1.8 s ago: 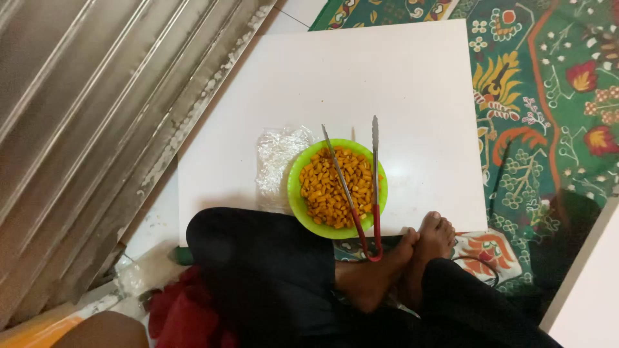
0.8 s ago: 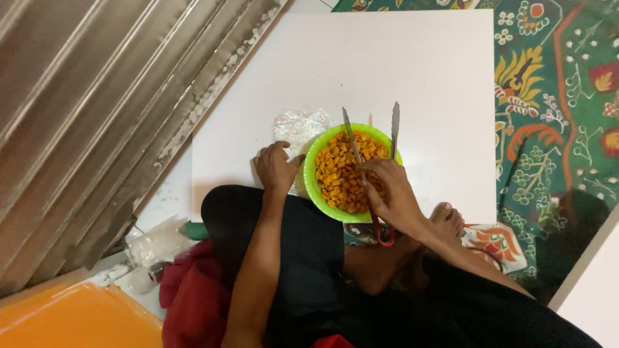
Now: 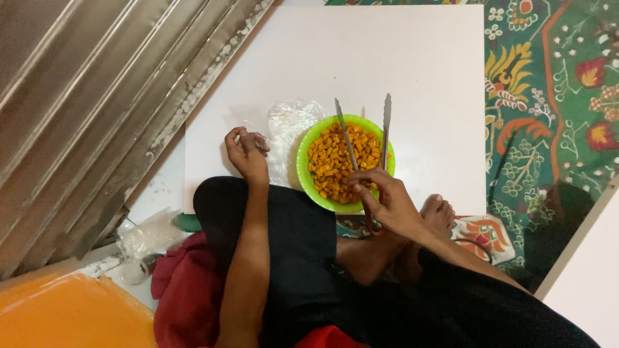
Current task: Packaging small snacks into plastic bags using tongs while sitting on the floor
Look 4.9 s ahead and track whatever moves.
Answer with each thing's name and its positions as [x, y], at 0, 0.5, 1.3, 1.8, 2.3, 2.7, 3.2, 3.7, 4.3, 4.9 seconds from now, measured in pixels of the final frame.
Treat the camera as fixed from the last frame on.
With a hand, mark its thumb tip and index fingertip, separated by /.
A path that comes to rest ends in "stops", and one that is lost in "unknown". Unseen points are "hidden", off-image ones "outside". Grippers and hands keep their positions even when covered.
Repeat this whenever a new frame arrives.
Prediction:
small clear plastic bag: [253, 133] [334, 174] [350, 166] [354, 168] [360, 167] [360, 158] [364, 163] [376, 161] [379, 168] [364, 173]
left hand: [239, 132]/[240, 128] [331, 151]/[325, 146] [356, 157]/[341, 171] [363, 173]/[357, 180] [364, 164]/[353, 174] [363, 161]/[350, 167] [368, 161]/[357, 164] [381, 176]/[372, 172] [311, 164]/[307, 164] [300, 155]/[299, 155]
right hand: [358, 188]/[349, 179] [357, 184]/[360, 152] [354, 188]/[372, 156] [367, 174]/[366, 168] [375, 172]/[369, 165] [371, 174]/[380, 155] [379, 173]/[384, 159] [396, 160]/[401, 150] [401, 159]/[391, 155] [379, 162]/[374, 168]

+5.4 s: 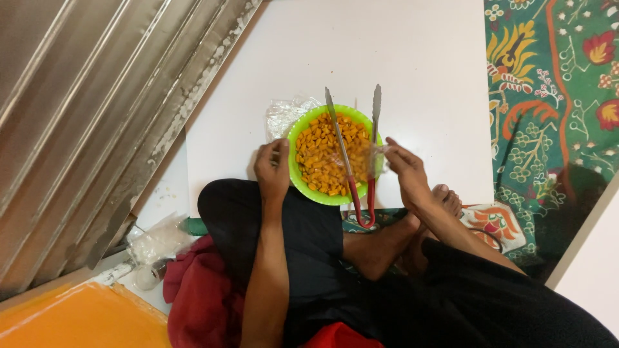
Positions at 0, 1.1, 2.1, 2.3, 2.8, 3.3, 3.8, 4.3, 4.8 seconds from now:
small clear plastic bag: [363, 158] [390, 144] [363, 147] [366, 155] [381, 153] [385, 141] [382, 152] [376, 151] [386, 159]
left hand: [287, 141]/[285, 143] [392, 153]/[383, 145] [350, 134]/[352, 127] [353, 142]/[352, 133] [377, 162]/[368, 144] [375, 145]/[376, 143] [380, 165]/[376, 150] [372, 161]/[362, 151] [381, 161]/[372, 157]
right hand: [387, 150]/[380, 155] [410, 140]/[408, 137] [377, 135]/[375, 129] [381, 140]/[379, 139] [399, 143]/[398, 141] [389, 157]/[398, 146] [391, 167]/[395, 159] [386, 162]/[391, 161] [396, 153]/[405, 154]

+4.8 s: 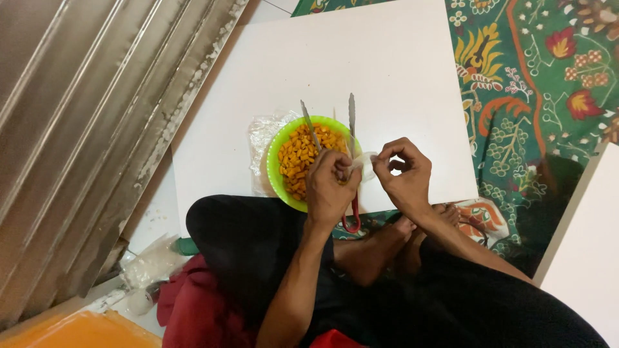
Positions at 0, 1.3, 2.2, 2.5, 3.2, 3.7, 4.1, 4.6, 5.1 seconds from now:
small clear plastic bag: [363, 166] [372, 166] [368, 173] [364, 174] [369, 173] [372, 175] [368, 178] [363, 173] [358, 170]
left hand: [358, 168]/[349, 165] [362, 183]/[367, 166] [361, 173]/[357, 176] [362, 187]/[359, 167] [368, 180]/[368, 165] [363, 185]/[379, 180] [358, 195]/[365, 186] [364, 178]/[364, 175] [353, 171]/[352, 169]
right hand: [372, 159]/[380, 160] [361, 183]/[360, 161] [358, 187]/[357, 163] [360, 191]/[354, 154] [363, 190]/[357, 153] [354, 195]/[350, 159] [354, 197]/[358, 145] [359, 196]/[352, 145] [364, 181]/[349, 148]

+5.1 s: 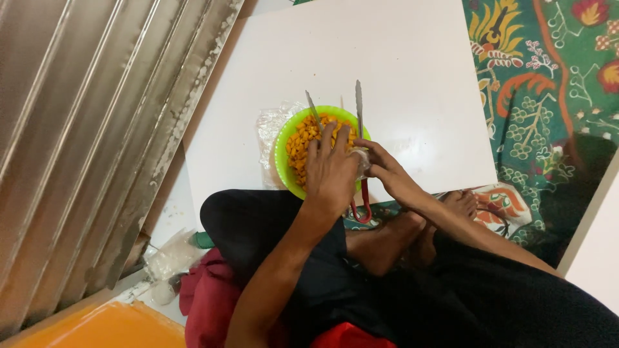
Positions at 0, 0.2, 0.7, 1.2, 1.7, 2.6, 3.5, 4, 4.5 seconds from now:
metal tongs with red handle: [348, 156] [348, 156] [348, 156] [348, 156] [348, 156] [339, 158] [302, 167] [278, 174] [283, 186]
small clear plastic bag: [361, 162] [360, 162] [361, 162] [365, 161] [370, 158] [407, 135] [363, 167] [363, 171] [357, 171]
left hand: [356, 163]/[354, 162] [360, 163]/[356, 161] [350, 168]/[350, 165] [352, 163]/[357, 157] [352, 151]/[355, 137] [342, 160]/[354, 149] [322, 173]/[301, 146] [312, 168]/[297, 143] [312, 171]/[302, 158]
right hand: [366, 174]/[351, 140] [369, 173]/[352, 140] [369, 171]/[352, 145] [367, 167]/[355, 139] [347, 177]/[351, 137] [378, 141]/[401, 114] [347, 184]/[351, 150] [350, 185]/[350, 153] [345, 188]/[346, 155]

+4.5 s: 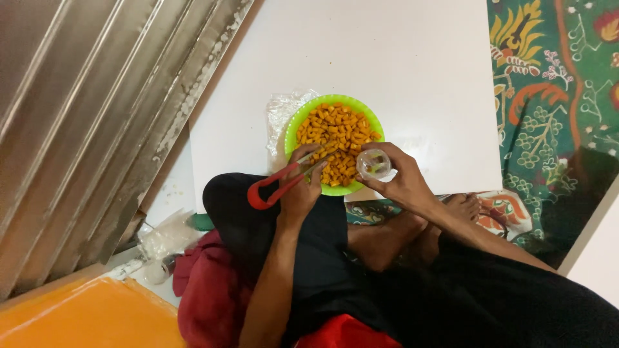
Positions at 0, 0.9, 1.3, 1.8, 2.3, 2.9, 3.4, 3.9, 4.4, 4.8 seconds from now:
metal tongs with red handle: [295, 174] [277, 161] [289, 180] [272, 159] [251, 168] [288, 189] [269, 198] [298, 187] [294, 182] [289, 181]
small clear plastic bag: [373, 164] [376, 159] [376, 162] [376, 161] [373, 160] [370, 163] [372, 159] [382, 148] [382, 148] [377, 153]
left hand: [326, 160]/[317, 147] [323, 156]/[308, 142] [330, 167]/[312, 145] [321, 157]/[305, 144] [312, 158]/[295, 147] [361, 174]/[340, 161] [347, 173]/[322, 159] [347, 175]/[329, 154] [335, 170]/[324, 157] [331, 168]/[321, 160]
right hand: [359, 180]/[363, 147] [359, 177]/[366, 145] [360, 178]/[365, 143] [358, 178]/[363, 143] [357, 178]/[362, 145] [354, 181]/[357, 148] [356, 180]/[360, 148] [360, 165]/[373, 133] [362, 166]/[372, 135] [361, 169]/[370, 138]

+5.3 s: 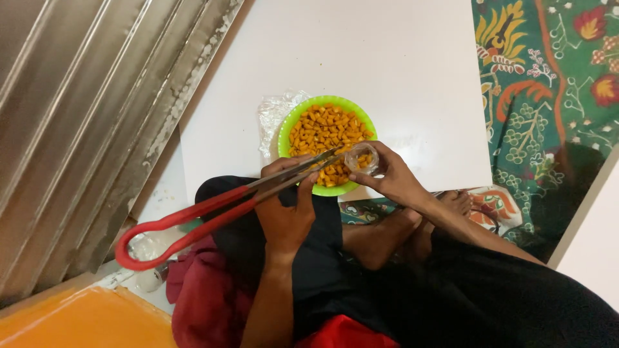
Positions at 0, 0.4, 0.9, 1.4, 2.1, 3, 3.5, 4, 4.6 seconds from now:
metal tongs with red handle: [246, 197] [279, 217] [263, 183] [271, 186] [253, 196] [330, 200] [347, 179] stops
small clear plastic bag: [362, 159] [358, 164] [377, 146] [370, 150] [360, 161] [386, 140] [387, 138] [388, 137] [369, 130]
left hand: [319, 170]/[297, 163] [352, 187]/[333, 176] [311, 169]/[286, 152] [311, 167]/[300, 157] [333, 177]/[311, 169] [319, 173]/[330, 167] [316, 170]/[337, 160] [319, 169]/[331, 164] [357, 148]/[363, 146]
right hand: [350, 178]/[355, 146] [351, 186]/[349, 149] [360, 161]/[370, 131] [355, 165]/[364, 137] [350, 180]/[350, 148] [412, 125]/[376, 121] [423, 114]/[389, 107] [424, 111]/[390, 106] [389, 136]/[378, 110]

